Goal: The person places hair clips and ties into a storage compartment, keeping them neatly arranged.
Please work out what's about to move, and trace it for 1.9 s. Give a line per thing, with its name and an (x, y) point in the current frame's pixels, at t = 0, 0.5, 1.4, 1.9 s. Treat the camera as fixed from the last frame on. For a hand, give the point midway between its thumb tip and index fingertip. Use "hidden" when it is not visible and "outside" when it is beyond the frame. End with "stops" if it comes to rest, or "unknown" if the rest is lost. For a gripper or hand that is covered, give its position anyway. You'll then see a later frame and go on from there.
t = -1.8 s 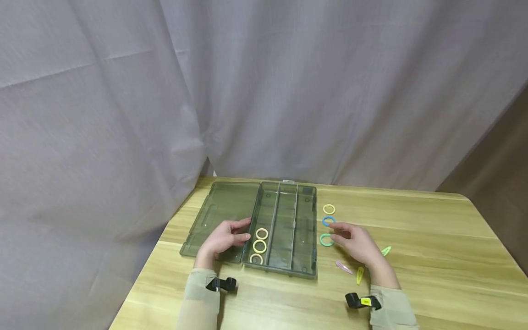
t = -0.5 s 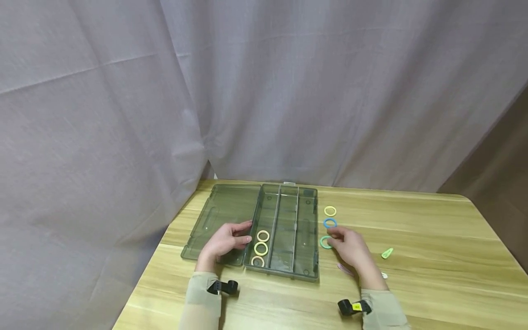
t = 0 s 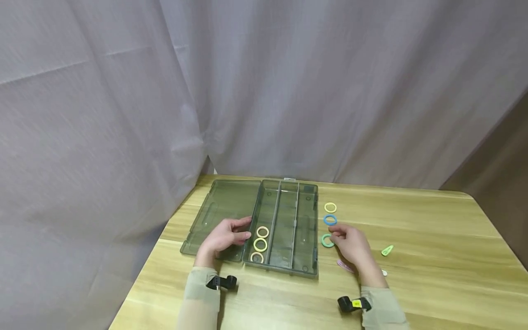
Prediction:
green hair tie: (328, 240) (334, 241) (321, 230) (300, 224)
right hand: (338, 233) (339, 233) (328, 222) (307, 216)

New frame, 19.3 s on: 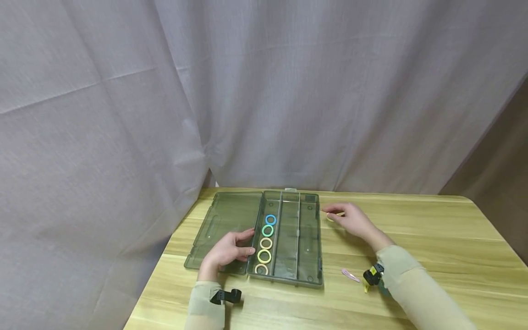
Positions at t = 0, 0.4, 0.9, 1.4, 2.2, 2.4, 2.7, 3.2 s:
yellow hair tie: (332, 215) (332, 215) (332, 215) (336, 221) (343, 227) (342, 229) (340, 231) (309, 223)
right hand: (334, 211) (345, 211) (340, 211) (342, 216) (350, 222) (349, 223) (346, 224) (315, 216)

